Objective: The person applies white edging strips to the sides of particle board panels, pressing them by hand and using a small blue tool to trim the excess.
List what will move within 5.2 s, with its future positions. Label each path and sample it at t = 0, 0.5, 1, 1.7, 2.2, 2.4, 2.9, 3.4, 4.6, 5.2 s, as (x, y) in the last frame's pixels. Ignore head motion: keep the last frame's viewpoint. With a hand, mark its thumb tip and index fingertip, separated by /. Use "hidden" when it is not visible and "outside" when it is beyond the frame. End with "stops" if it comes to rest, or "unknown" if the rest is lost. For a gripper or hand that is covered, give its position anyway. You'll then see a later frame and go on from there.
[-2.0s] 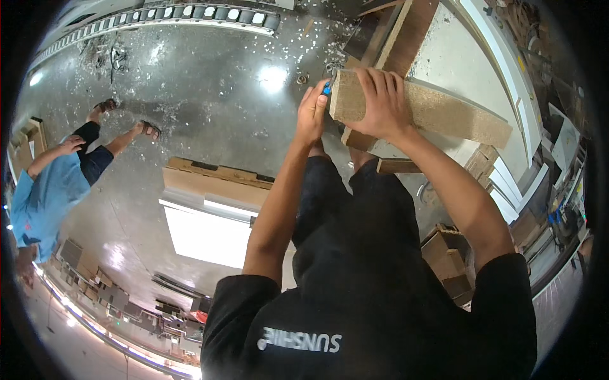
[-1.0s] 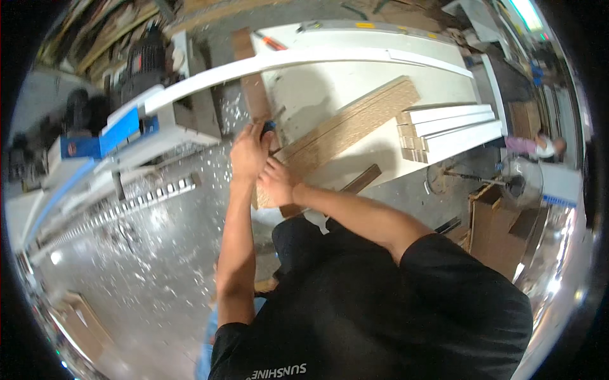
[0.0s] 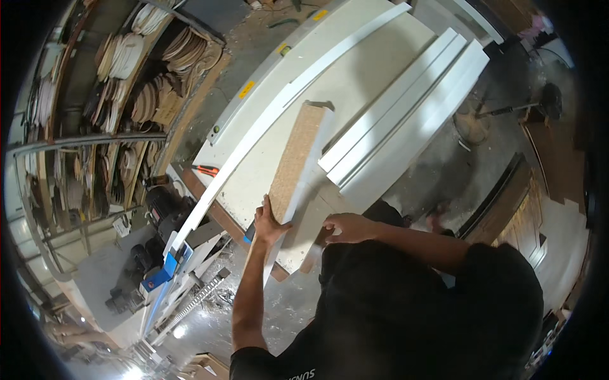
first bundle of white-faced particle board strips: (293, 180) (272, 153) (383, 97) (401, 104) (397, 116) (386, 116) hidden hidden hidden hidden
second bundle of white-faced particle board strips: hidden hidden hidden (273, 141) (273, 141) (273, 141) (259, 167) (252, 184) (230, 207) (237, 196)
left hand: (289, 224)/(264, 195) (270, 210)/(271, 185) (384, 107)/(381, 97) (421, 107)/(399, 94) (383, 103)/(386, 101) (311, 120)/(302, 115) (312, 127)/(303, 117) (276, 200)/(260, 191) (245, 231)/(230, 223) (216, 192)/(204, 179)
right hand: (328, 242)/(326, 227) (365, 168)/(378, 150) (417, 120)/(440, 122) (414, 124)/(433, 123) (397, 103)/(389, 96) (394, 103)/(396, 108) (428, 180)/(431, 175) (409, 207)/(413, 203) (286, 183)/(276, 183) (281, 208)/(271, 196)

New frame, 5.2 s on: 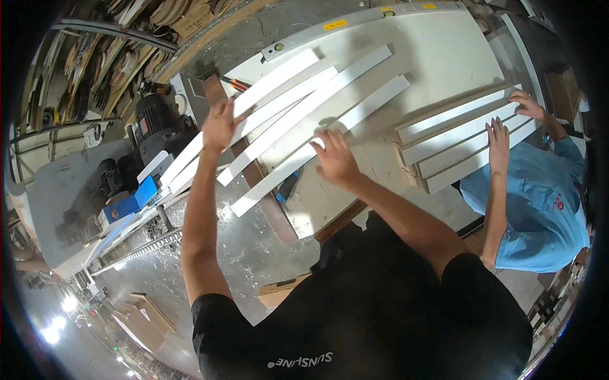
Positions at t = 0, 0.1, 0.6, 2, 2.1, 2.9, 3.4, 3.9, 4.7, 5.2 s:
second bundle of white-faced particle board strips: (285, 128) (281, 124) (291, 122) (317, 147) (315, 148) (316, 147) (325, 143) (312, 148) (231, 211) (274, 195)
short brown wooden block: (341, 220) (341, 220) (341, 220) (341, 220) (341, 220) (341, 220) (341, 220) (341, 220) (341, 220) (354, 209)
left hand: (240, 118)/(230, 98) (258, 115)/(249, 93) (246, 130)/(233, 115) (297, 163)/(285, 145) (298, 167)/(287, 151) (297, 166)/(286, 145) (298, 168)/(287, 149) (290, 186)/(272, 168) (259, 188)/(248, 177) (347, 227)/(341, 205)
right hand: (320, 161)/(315, 143) (319, 182)/(315, 163) (338, 214)/(338, 196) (334, 224)/(334, 207) (333, 225)/(333, 207) (332, 224)/(333, 208) (321, 190)/(324, 177) (289, 159)/(305, 142) (241, 213)/(214, 188) (293, 189)/(271, 178)

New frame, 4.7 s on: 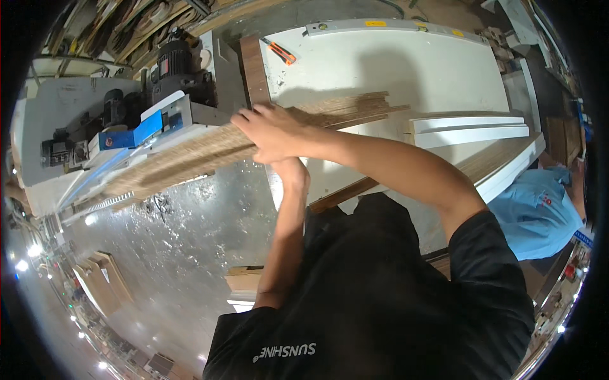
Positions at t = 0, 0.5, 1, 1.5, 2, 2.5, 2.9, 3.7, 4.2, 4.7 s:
second bundle of white-faced particle board strips: (257, 136) (298, 144) (321, 154) (317, 148) (328, 148) (323, 148) (321, 150) (321, 140) (308, 142) (314, 141)
short brown wooden block: (343, 194) (355, 189) (285, 172) (285, 101) (324, 100) stops
left hand: (282, 132)/(270, 123) (343, 207)/(343, 184) (284, 207)/(273, 187) (287, 125)/(273, 112) (278, 150)/(260, 143) (221, 197)/(216, 196) (227, 191)/(219, 193) (267, 182)/(254, 160) (240, 180)/(223, 172) (239, 166)/(227, 160)
right hand: (256, 153)/(237, 120) (304, 153)/(286, 137) (316, 169)/(300, 155) (317, 162)/(298, 145) (318, 162)/(304, 145) (380, 86)/(397, 73) (381, 98)/(394, 97) (340, 149)/(323, 122) (327, 151)/(313, 119) (321, 153)/(312, 124)

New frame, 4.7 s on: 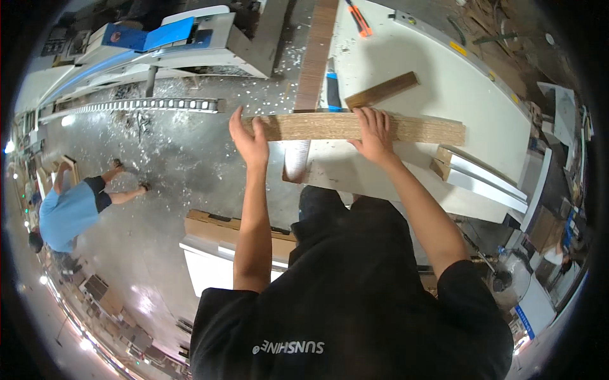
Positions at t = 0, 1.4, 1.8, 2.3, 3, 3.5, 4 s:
second bundle of white-faced particle board strips: (354, 126) (352, 122) (356, 121) (347, 119) (338, 123) (329, 130) (335, 132)
short brown wooden block: (382, 90) (249, 127) (253, 127) (247, 126) (259, 125) (267, 110) (265, 110)
left hand: (261, 117)/(249, 105) (257, 152)/(243, 132) (259, 150)/(244, 132) (258, 150)/(243, 132) (266, 154)/(250, 132) (259, 129)/(275, 131) (262, 133)/(267, 126)
right hand: (352, 139)/(359, 108) (355, 136)/(363, 106) (356, 133)/(363, 103) (345, 136)/(353, 100) (280, 136)/(279, 105) (288, 148)/(284, 119) (291, 151)/(286, 122)

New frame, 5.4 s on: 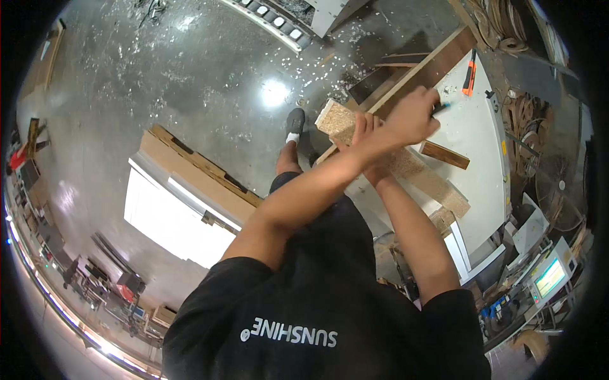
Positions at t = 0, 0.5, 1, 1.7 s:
blue utility knife: (438, 107) (306, 141) (308, 139) (307, 134)
second bundle of white-faced particle board strips: (400, 160) (391, 152) stops
left hand: (426, 116)/(428, 97) (301, 147)/(306, 136) (304, 142)/(311, 133) (304, 137)/(310, 129)

